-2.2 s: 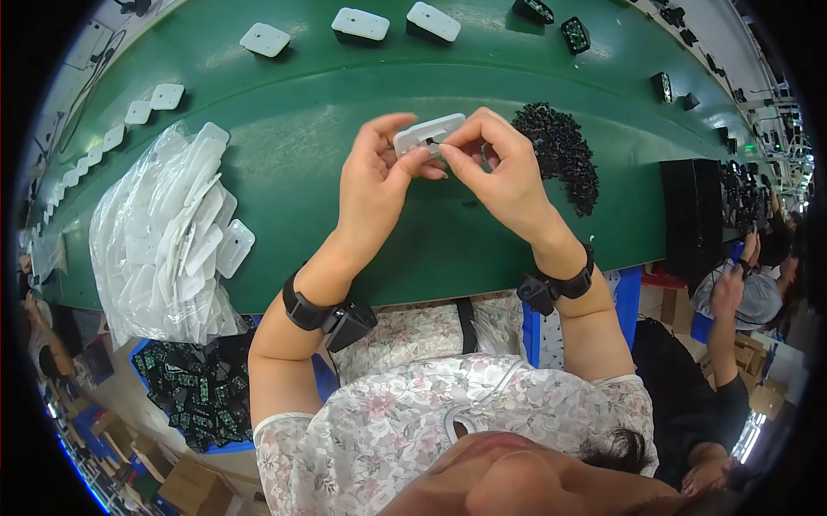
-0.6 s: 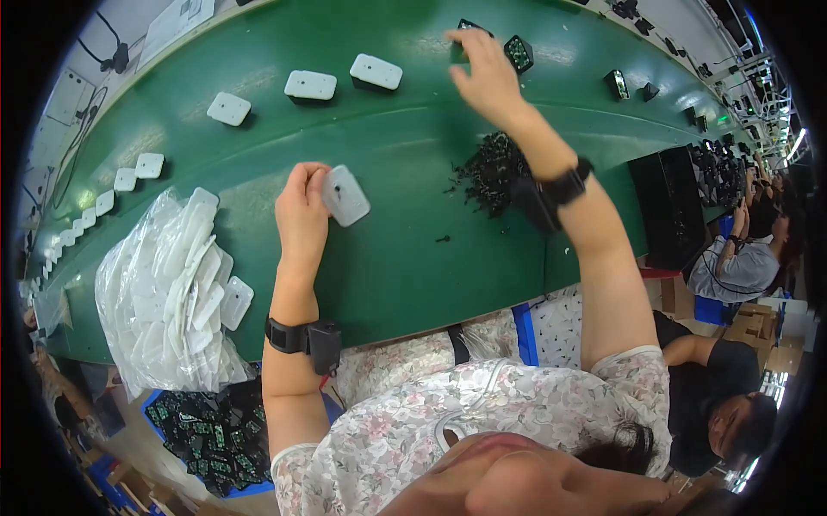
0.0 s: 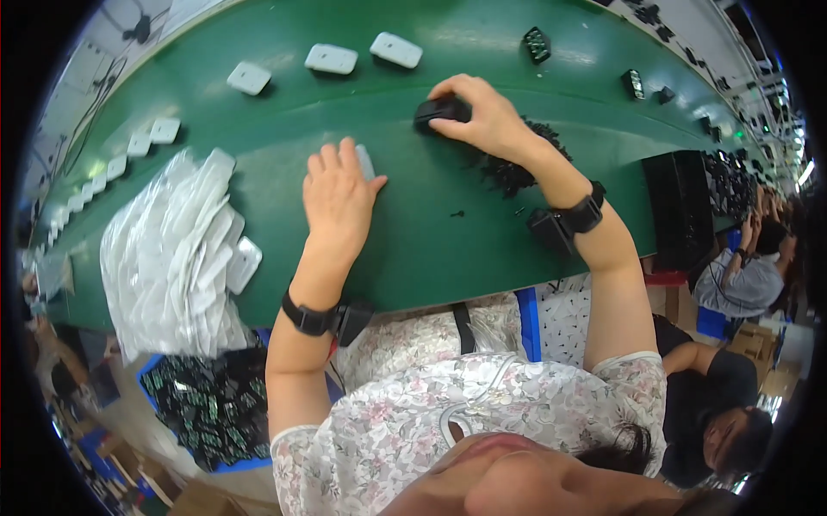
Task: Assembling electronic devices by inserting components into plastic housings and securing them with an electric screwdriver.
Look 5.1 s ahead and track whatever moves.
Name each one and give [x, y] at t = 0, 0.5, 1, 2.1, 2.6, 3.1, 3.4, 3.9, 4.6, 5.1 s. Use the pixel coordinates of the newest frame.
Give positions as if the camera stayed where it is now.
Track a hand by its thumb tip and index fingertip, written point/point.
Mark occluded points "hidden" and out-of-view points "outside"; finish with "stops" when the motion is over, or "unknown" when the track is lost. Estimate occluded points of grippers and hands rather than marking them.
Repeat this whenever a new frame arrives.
white plastic cover: [362, 163] [358, 183] [365, 192] [444, 73] [475, 43] [437, 42] stops
black housing with circuit board: [442, 112] [363, 174] [357, 186] [428, 54] [465, 48] [429, 50] stops
white plastic cover: [243, 264] [243, 264] [243, 264] [243, 264] [254, 247] [255, 238] [331, 199] [413, 168] [418, 151] [419, 159]
small black button: hidden hidden hidden hidden hidden [458, 205] [441, 189] [406, 155] [412, 159] [416, 162]
left hand: [377, 181]/[349, 143] [333, 200]/[335, 155] [329, 213]/[354, 172] [353, 224]/[337, 207] [244, 251]/[248, 213] [244, 235]/[248, 218] [308, 191]/[318, 166] [402, 157]/[408, 146] [410, 167]/[412, 159] [406, 164]/[410, 163]
right hand: [439, 122]/[434, 94] [385, 165]/[364, 145] [384, 179]/[367, 167] [444, 60]/[437, 38] [464, 23]/[466, 25] [464, 213]/[465, 199] [458, 190]/[453, 182] [419, 155]/[419, 147] [425, 161]/[430, 161] [432, 159]/[451, 132]

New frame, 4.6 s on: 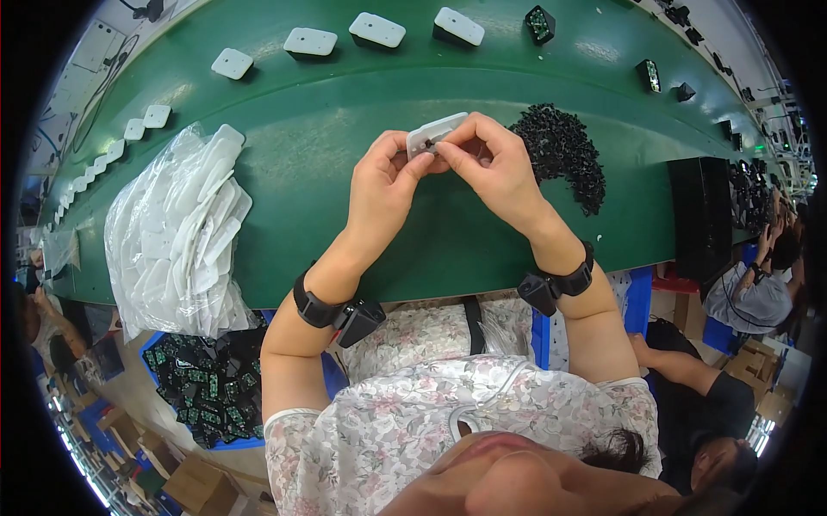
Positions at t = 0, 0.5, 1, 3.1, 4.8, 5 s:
white plastic cover: [437, 133] [436, 140] [433, 147] [362, 193] [505, 39] [505, 39]
black housing with circuit board: [539, 25] [539, 25] [539, 25] [356, 185] [494, 49] [494, 49]
left hand: [427, 152]/[430, 144] [422, 148]/[427, 147] [397, 138]/[411, 127] [331, 208]/[357, 173] [234, 246]/[229, 231] [206, 181]/[200, 174]
right hand: [443, 146]/[449, 146] [450, 143]/[472, 115] [443, 137]/[456, 126] [382, 188]/[364, 164] [526, 103]/[522, 83] [523, 144]/[524, 132]

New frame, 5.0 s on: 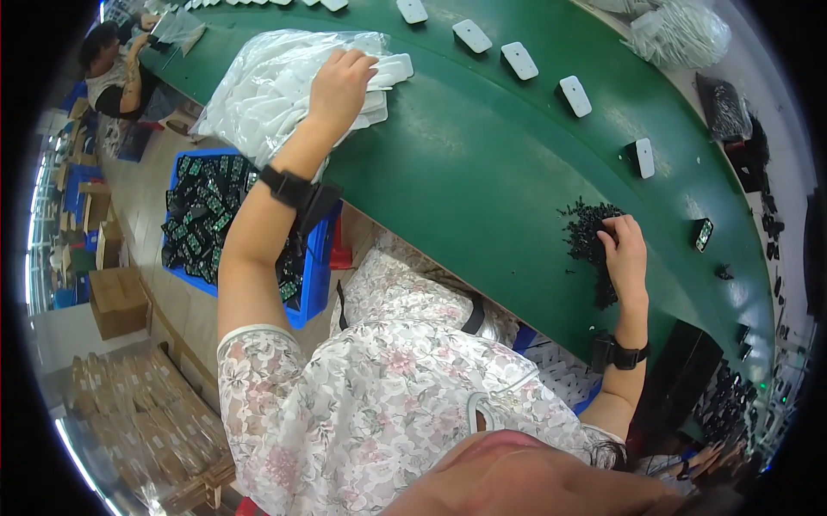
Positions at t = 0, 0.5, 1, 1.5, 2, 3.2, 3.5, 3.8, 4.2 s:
white plastic cover: [373, 77] [465, 76] [491, 180] [481, 199] [486, 208] [498, 199] [501, 206] [491, 182] [459, 171]
black housing with circuit board: [700, 233] [700, 233] [700, 233] [700, 233] [700, 233] [700, 233] [700, 233] [700, 233] [688, 207]
small black button: hidden hidden [602, 210] [508, 189] [489, 203] [493, 203] [490, 189] [487, 178] [457, 165]
left hand: [373, 71]/[373, 62] [449, 84]/[459, 75] [489, 184]/[486, 178] [469, 206]/[482, 195] [481, 206]/[485, 199] [485, 202]/[483, 204] [489, 208]/[492, 207] [475, 162]/[481, 162] [458, 164]/[446, 138]
right hand: [604, 231]/[611, 223] [615, 227]/[619, 223] [606, 207]/[608, 205] [513, 195]/[515, 188] [498, 206]/[499, 201] [511, 205]/[534, 196] [505, 215]/[521, 208] [592, 186]/[612, 177] [680, 192]/[699, 196]

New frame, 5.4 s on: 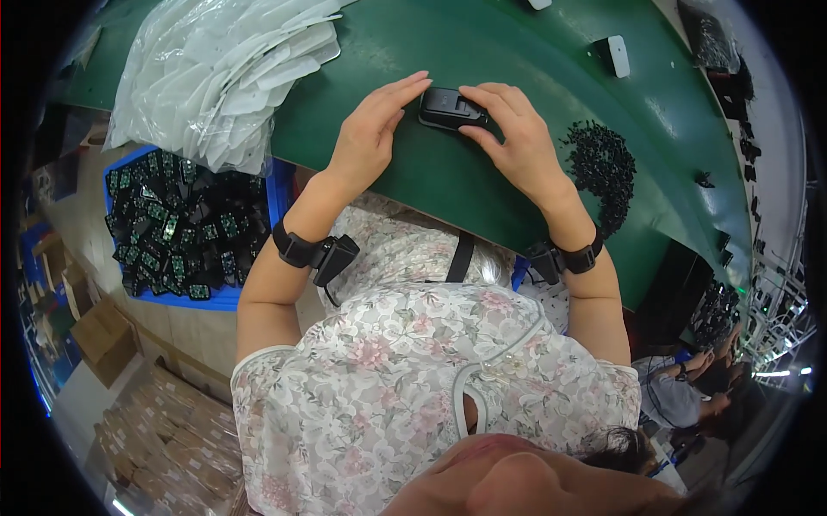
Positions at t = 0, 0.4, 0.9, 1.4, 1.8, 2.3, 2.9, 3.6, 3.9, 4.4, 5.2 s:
white plastic cover: [446, 125] [446, 125] [446, 125] hidden hidden hidden hidden [441, 94] [439, 97] [435, 126] [470, 103]
black housing with circuit board: [454, 108] [453, 105] [500, 105] [478, 110] [474, 127] [470, 127] [480, 126] [442, 112] [446, 114] [445, 112] [461, 103]
left hand: [397, 110]/[426, 81] [400, 111]/[437, 87] [470, 123]/[465, 90] [473, 120]/[452, 106] [483, 132]/[486, 109] [464, 118]/[472, 101] [470, 109]/[477, 69] [398, 118]/[436, 94] [389, 120]/[432, 99] [387, 120]/[435, 95] [433, 118]/[443, 82]
right hand: [470, 129]/[466, 91] [478, 122]/[471, 83] [521, 124]/[503, 91] [499, 126]/[479, 99] [509, 138]/[465, 116] [476, 130]/[453, 119] [509, 125]/[469, 107] [464, 128]/[455, 92] [463, 134]/[458, 98] [465, 130]/[464, 93] [470, 108]/[463, 79]

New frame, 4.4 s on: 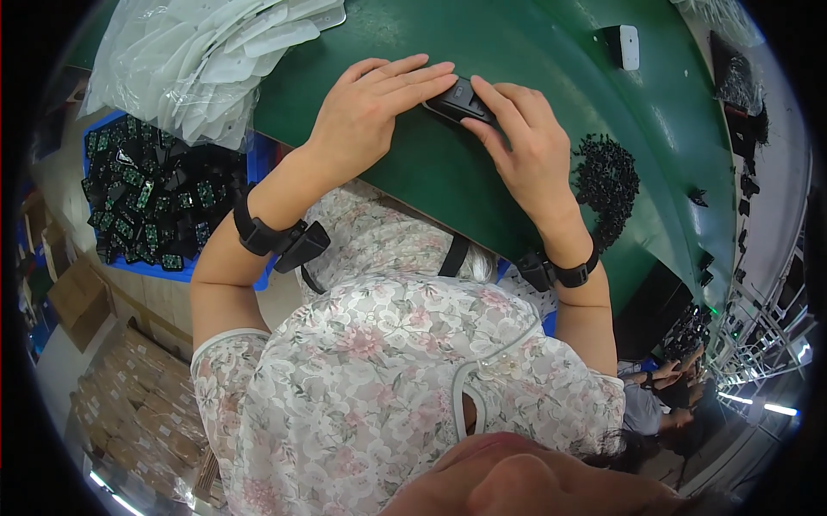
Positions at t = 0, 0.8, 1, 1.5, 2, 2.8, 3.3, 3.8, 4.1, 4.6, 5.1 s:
white plastic cover: [446, 114] [490, 96] [502, 92] [653, 100] [649, 132] [663, 105] [653, 80] stops
black housing with circuit board: [460, 101] [482, 95] [505, 74] [654, 116] [640, 146] [654, 102] [638, 78] stops
small black button: hidden hidden [496, 85] [554, 94] [607, 108] hidden hidden hidden hidden hidden hidden
left hand: [389, 96]/[448, 77] [440, 101]/[458, 65] [468, 76]/[462, 55] [540, 84]/[542, 56] [571, 77]/[572, 60] [373, 81]/[381, 56] [154, 200]/[149, 186] [213, 217]/[192, 235] [240, 223]/[209, 236] [228, 210]/[217, 232] [207, 222]/[234, 213]
right hand: [474, 120]/[481, 81] [483, 96]/[480, 64] [508, 90]/[507, 48] [644, 93]/[642, 82] [625, 114]/[617, 98] [640, 76]/[633, 59] [676, 79]/[671, 51] [172, 168]/[168, 158] [207, 111]/[220, 83] [217, 147]/[219, 112] [212, 142]/[221, 114]

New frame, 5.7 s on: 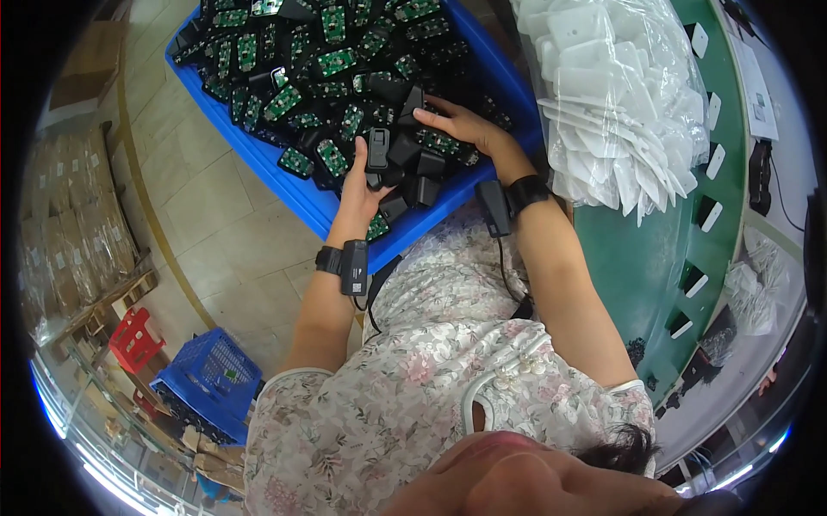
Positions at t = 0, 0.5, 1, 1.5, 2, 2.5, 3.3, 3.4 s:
bunch of black housings: [403, 144] [415, 145] [421, 125] [407, 118] [528, 155] [670, 342] [619, 373] [619, 375]
left hand: [360, 138]/[381, 142] [377, 135]/[377, 132] [388, 99]/[416, 99] [362, 74]/[398, 71] [476, 72]/[493, 74] [694, 363]/[685, 350] [616, 379]/[647, 365] [614, 379]/[646, 366]
right hand: [415, 111]/[425, 100] [392, 121]/[402, 88] [385, 92]/[408, 59] [357, 51]/[386, 18] [541, 132]/[530, 90] [707, 324]/[698, 296] [626, 385]/[628, 385] [627, 387]/[629, 386]

